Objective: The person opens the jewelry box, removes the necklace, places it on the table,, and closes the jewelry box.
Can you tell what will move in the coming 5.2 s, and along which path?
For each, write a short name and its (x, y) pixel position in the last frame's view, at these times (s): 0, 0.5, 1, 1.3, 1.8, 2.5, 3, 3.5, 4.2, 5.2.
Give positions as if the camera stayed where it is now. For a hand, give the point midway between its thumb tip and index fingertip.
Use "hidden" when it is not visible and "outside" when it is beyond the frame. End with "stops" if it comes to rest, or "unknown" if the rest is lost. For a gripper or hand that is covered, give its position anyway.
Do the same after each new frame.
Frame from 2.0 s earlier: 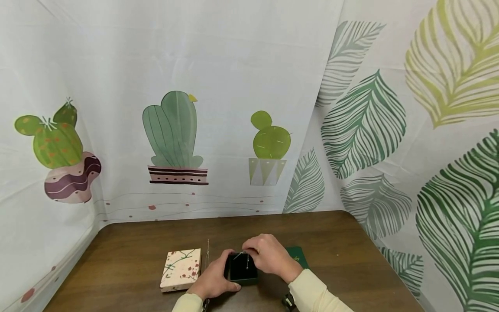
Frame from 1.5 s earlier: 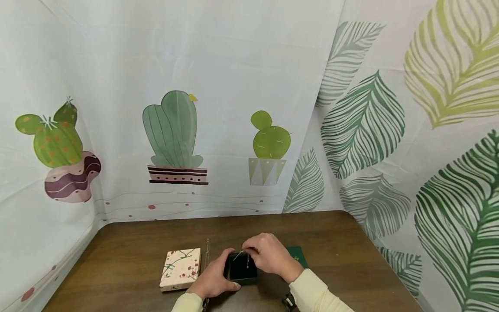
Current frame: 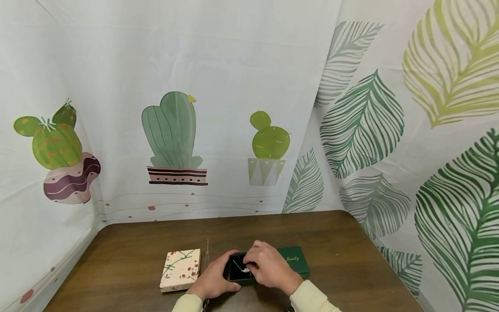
silver pendant necklace: (244, 269) (246, 268) (246, 268) (246, 268) (245, 263) (247, 256) (247, 254) (247, 254) (239, 252) (241, 245)
black foam jewelry insert: (239, 269) (239, 269) (242, 267) (242, 267) (243, 262) (245, 255) (246, 254) (245, 254) (240, 255) (242, 257)
left hand: (242, 270) (241, 270) (242, 269) (241, 270) (242, 272) (241, 267) (238, 254) (240, 254) (238, 255) (242, 259)
right hand: (246, 266) (253, 259) (252, 260) (252, 259) (253, 253) (255, 245) (256, 243) (255, 243) (246, 258) (244, 247)

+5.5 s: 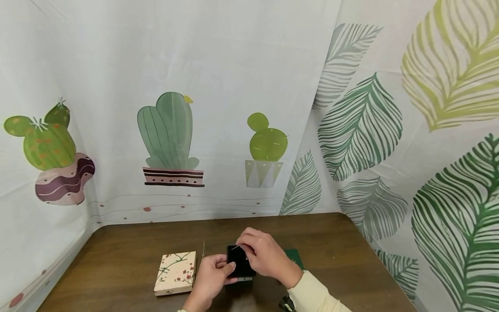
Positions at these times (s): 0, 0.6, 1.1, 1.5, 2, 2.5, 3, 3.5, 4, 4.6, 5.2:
silver pendant necklace: (238, 247) (241, 243) (243, 239) (242, 238) (242, 236) (243, 234) (245, 232) (248, 230) (255, 231) stops
black foam jewelry insert: (239, 262) (241, 262) (241, 262) (240, 264) (240, 266) (240, 267) (241, 270) (241, 272) (241, 273) (239, 276) (233, 276)
left hand: (237, 264) (237, 266) (234, 264) (234, 264) (233, 266) (235, 269) (236, 269) (234, 270) (234, 271) (229, 275) (223, 278)
right hand: (240, 248) (241, 241) (242, 236) (242, 233) (241, 229) (241, 226) (246, 219) (249, 213) (253, 211) (255, 207) (261, 202)

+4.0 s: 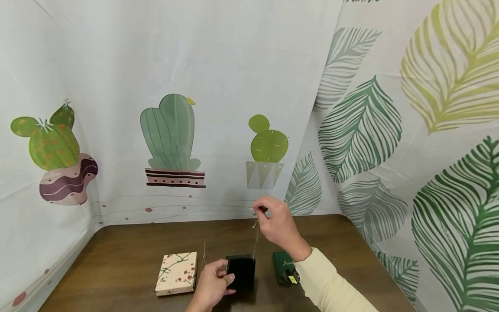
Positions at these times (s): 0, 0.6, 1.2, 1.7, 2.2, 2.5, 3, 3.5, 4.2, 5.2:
silver pendant necklace: (256, 231) (254, 230) (257, 229) (261, 227) (265, 227) (266, 230) (267, 226) (270, 226) (268, 226) (256, 237)
black foam jewelry insert: (242, 273) (239, 276) (234, 277) (232, 275) stops
left hand: (235, 271) (230, 275) (224, 278) (222, 276) (224, 276) stops
right hand: (254, 211) (256, 207) (262, 202) (265, 204) (264, 211) (267, 211) (267, 212) (269, 214) (270, 215) (260, 239)

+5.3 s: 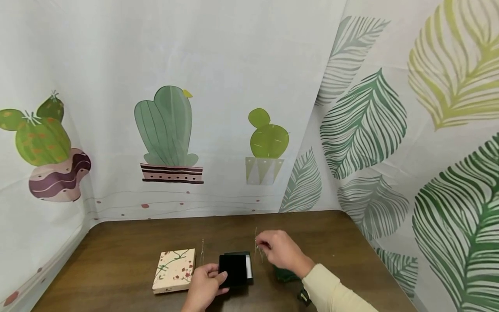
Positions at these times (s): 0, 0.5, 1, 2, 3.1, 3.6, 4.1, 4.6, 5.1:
silver pendant necklace: (259, 245) (258, 256) (258, 263) (262, 289) stops
black foam jewelry insert: (232, 270) (233, 269) (232, 269) (238, 271) (246, 268) (250, 265) stops
right hand: (259, 247) (263, 284) (267, 300) (251, 280) (252, 271) stops

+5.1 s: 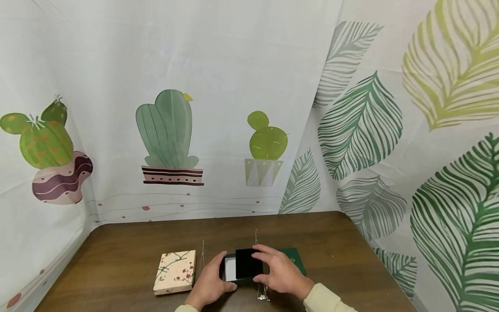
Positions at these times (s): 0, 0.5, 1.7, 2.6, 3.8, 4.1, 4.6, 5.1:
black foam jewelry insert: (249, 263) (248, 262) (241, 265) (239, 266) stops
right hand: (254, 269) (253, 267) (245, 271) (242, 275) (242, 268) (242, 269) (241, 271) (239, 274)

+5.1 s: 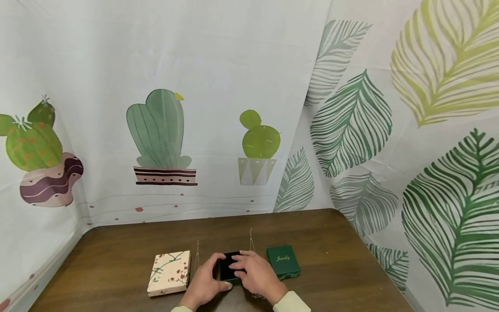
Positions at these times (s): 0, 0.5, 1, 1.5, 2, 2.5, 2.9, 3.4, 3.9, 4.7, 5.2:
right hand: (233, 273) (234, 275) (237, 278) (238, 282) (245, 282) (250, 278) (260, 271) (279, 264) (287, 264) stops

